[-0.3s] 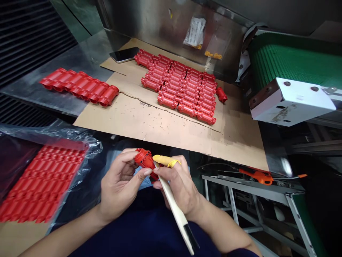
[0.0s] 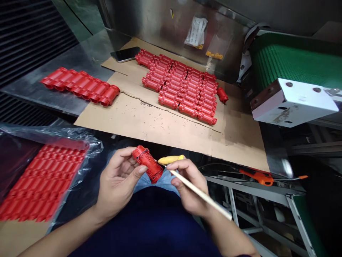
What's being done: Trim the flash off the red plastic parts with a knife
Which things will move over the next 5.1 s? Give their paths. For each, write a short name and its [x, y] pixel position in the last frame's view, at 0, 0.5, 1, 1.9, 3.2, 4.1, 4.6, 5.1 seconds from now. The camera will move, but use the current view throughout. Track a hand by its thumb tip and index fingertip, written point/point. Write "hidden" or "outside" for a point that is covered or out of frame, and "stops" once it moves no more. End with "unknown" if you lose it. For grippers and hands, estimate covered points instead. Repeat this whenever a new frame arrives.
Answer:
red plastic tubular part: [148, 164] [149, 164] [143, 161] [141, 160] [149, 160] [144, 166] [143, 167] [141, 168]
knife with pale wooden handle: [198, 192] [220, 184] [191, 171] [188, 199] [180, 204] [186, 204] [185, 206] [188, 208]
left hand: [147, 166]/[140, 152] [146, 163]/[142, 145] [145, 165]/[148, 150] [145, 163]/[143, 151] [150, 155]/[150, 152] [149, 174]/[139, 153] [150, 174]/[138, 154] [148, 174]/[136, 153]
right hand: [171, 180]/[168, 169] [202, 194]/[198, 201] [163, 168]/[165, 168] [163, 179]/[158, 169] [162, 178]/[154, 172] [164, 180]/[156, 170] [163, 183]/[155, 171] [162, 186]/[157, 176]

